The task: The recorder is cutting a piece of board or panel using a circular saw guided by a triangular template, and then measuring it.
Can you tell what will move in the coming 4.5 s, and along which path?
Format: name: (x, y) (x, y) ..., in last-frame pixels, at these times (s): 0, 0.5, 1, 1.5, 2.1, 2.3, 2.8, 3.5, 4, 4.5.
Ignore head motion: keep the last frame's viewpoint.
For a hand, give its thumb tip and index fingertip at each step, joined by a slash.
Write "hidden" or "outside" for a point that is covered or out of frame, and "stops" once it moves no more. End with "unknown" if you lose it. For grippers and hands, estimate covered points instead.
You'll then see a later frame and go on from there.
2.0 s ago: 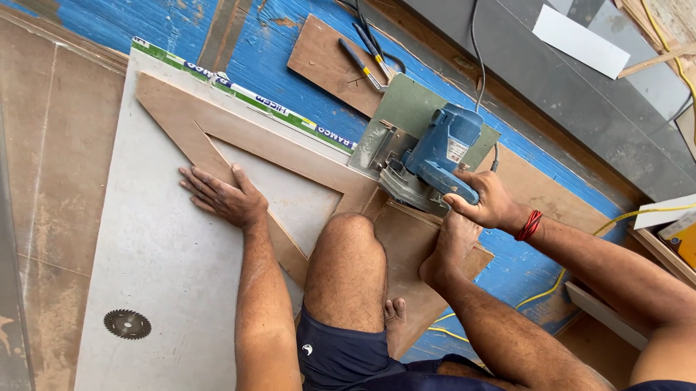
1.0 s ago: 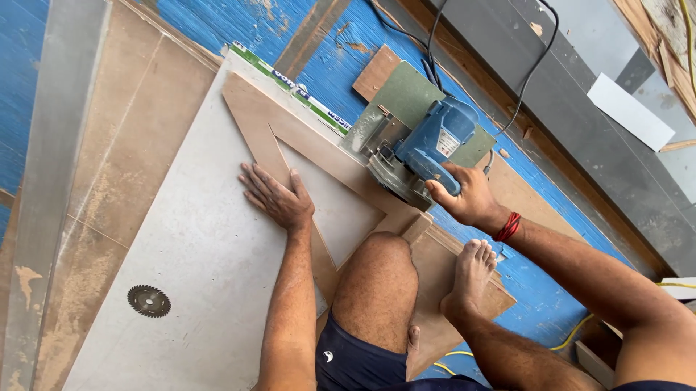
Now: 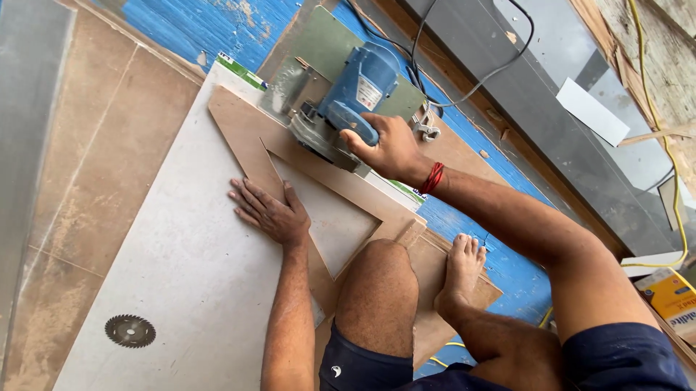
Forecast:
blue circular saw with green base plate: (344, 96) (338, 85) (318, 78) (299, 65) (286, 54) (279, 50) (276, 40) (247, 15) (281, 24) (487, 157)
wooden triangular template: (310, 195) (313, 196) (320, 201) (319, 209) (327, 208) (326, 206) (332, 207) (330, 204) (326, 203) (323, 197)
left hand: (286, 183)/(243, 180) (290, 183)/(246, 180) (291, 185)/(247, 181) (294, 186)/(255, 182) (299, 185)/(258, 181) (298, 185)/(257, 181) (301, 187)/(259, 183) (299, 186)/(258, 183) (296, 188)/(255, 184) (291, 178)/(251, 174)
right hand: (343, 134)/(357, 137) (332, 125)/(344, 124) (312, 112)/(333, 94) (289, 95)/(310, 96) (277, 84)/(300, 83) (268, 80)/(292, 75) (257, 68)/(281, 61) (219, 37)/(249, 36) (264, 42)/(285, 38) (481, 184)/(483, 180)

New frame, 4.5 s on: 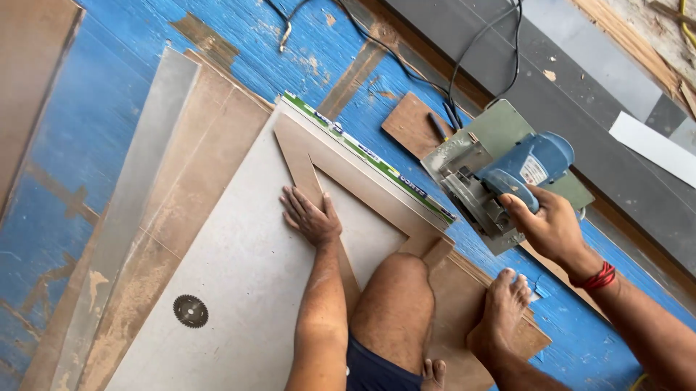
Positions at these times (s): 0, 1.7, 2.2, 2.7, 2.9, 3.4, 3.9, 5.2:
blue circular saw with green base plate: (509, 176) (500, 217) (485, 212) (473, 207) (474, 204) (471, 200) (430, 173) (248, 74)
wooden triangular template: (353, 212) (361, 216) (354, 221) (352, 221) (333, 218) (332, 212) (336, 212) (338, 215)
left hand: (325, 193)/(291, 187) (331, 191)/(294, 186) (319, 200)/(284, 196) (315, 203)/(279, 198) (304, 199)/(263, 197) (308, 200)/(271, 197) (312, 201)/(275, 198) (316, 202)/(284, 198)
right hand: (502, 201)/(506, 199) (518, 270)/(514, 250) unknown

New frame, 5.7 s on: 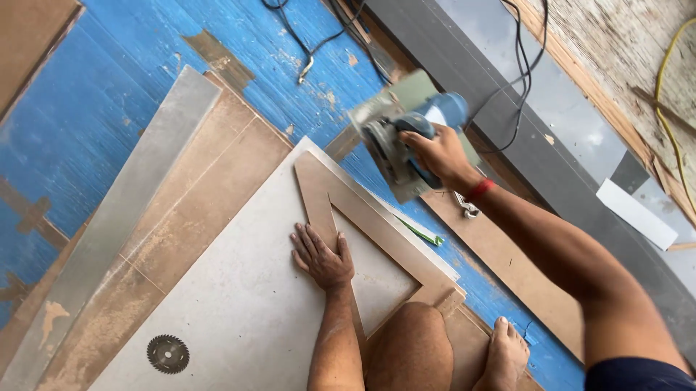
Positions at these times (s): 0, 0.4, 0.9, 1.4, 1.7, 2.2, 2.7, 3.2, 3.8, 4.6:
blue circular saw with green base plate: (411, 133) (538, 228) (555, 256) (539, 272) (530, 273) (575, 286) stops
wooden triangular template: (368, 255) (357, 248) (345, 249) (339, 250) (342, 249) (345, 257) (358, 252) stops
left hand: (340, 234)/(305, 225) (324, 225)/(285, 217) (305, 218)/(267, 212) (300, 216)/(263, 209) (302, 215)/(263, 207) (305, 217)/(266, 209) (313, 216)/(273, 208) (316, 216)/(276, 209) (319, 213)/(280, 205) (322, 220)/(282, 212)
right hand: (404, 138)/(406, 141) (572, 217)/(558, 226) (590, 286)/(577, 282) (541, 301)/(536, 297) (530, 318)/(519, 314) (454, 262)/(446, 256) (416, 233)/(412, 243) (401, 224)/(400, 232) (435, 251)/(427, 240) (359, 188)/(354, 180)

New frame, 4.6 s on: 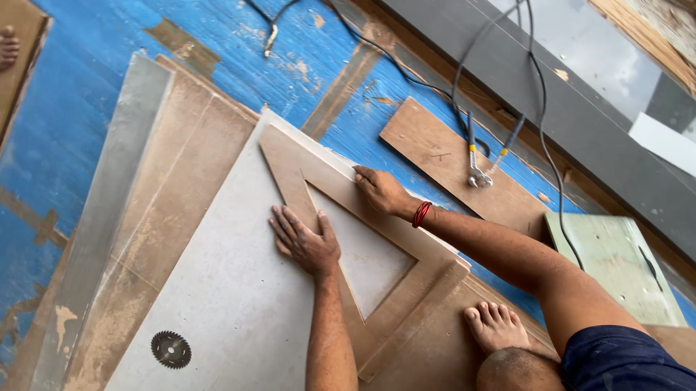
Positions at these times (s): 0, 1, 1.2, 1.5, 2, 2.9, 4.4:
wooden triangular template: (357, 244) (354, 234) (354, 239) (362, 241) (337, 237) stops
left hand: (321, 212)/(282, 208) (321, 212)/(283, 206) (321, 213)/(282, 208) (324, 213)/(281, 208) (303, 281)/(278, 268) (289, 316)/(264, 319) (292, 335)/(266, 336)
right hand: (357, 177)/(354, 170) (286, 115)/(289, 121) (309, 133)/(321, 144) (364, 172)/(371, 171) (403, 177)/(405, 183) (429, 187)/(437, 192) (340, 136)/(348, 137)

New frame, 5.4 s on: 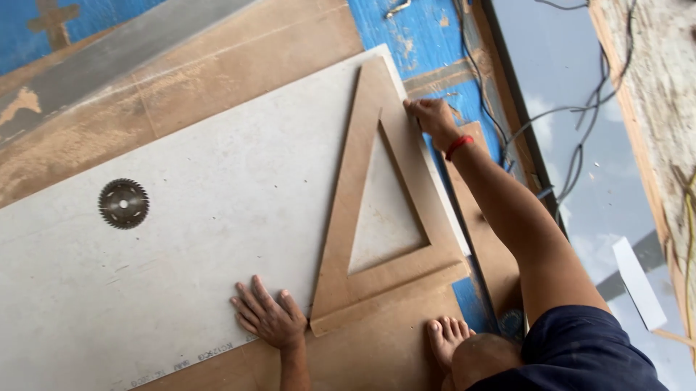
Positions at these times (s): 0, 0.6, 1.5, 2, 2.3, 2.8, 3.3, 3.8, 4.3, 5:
thin board strip with green printed tape: hidden hidden hidden (463, 161) (503, 158) (504, 224) (520, 213) outside outside outside
left hand: (284, 291)/(255, 278) (276, 276)/(249, 264) (356, 250)/(323, 233) (355, 250)/(322, 231) (355, 249)/(322, 230) (357, 247)/(325, 228) (355, 246)/(322, 227) (346, 249)/(315, 230) (344, 250)/(313, 229) (352, 248)/(320, 230)
right hand: (405, 102)/(405, 113) (450, 221)/(448, 224) (449, 220)/(452, 215) (479, 206)/(468, 221) (497, 221)/(487, 236) (493, 255)/(480, 270) (498, 246)/(487, 259) (664, 240)/(634, 230) (561, 261)/(554, 256) (456, 276)/(459, 261)

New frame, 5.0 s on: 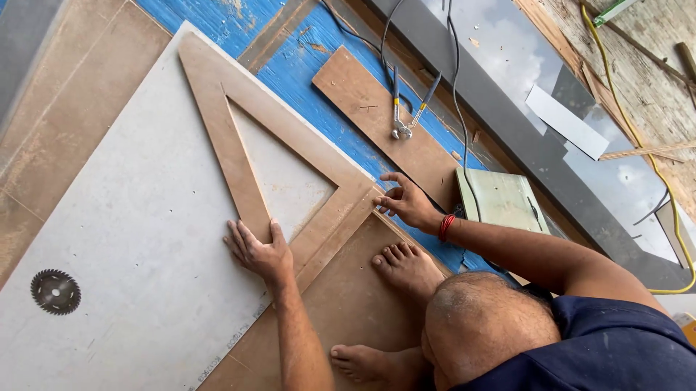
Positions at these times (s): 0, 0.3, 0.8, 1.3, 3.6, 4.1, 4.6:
wooden triangular template: (277, 174) (279, 173) (279, 178) (283, 172) (300, 176) (292, 163) (296, 174)
left hand: (275, 223)/(237, 222) (276, 220)/(239, 221) (276, 222)/(239, 224) (279, 222)/(241, 226) (290, 186)/(244, 179) (375, 215)/(341, 180) (353, 256)/(319, 210)

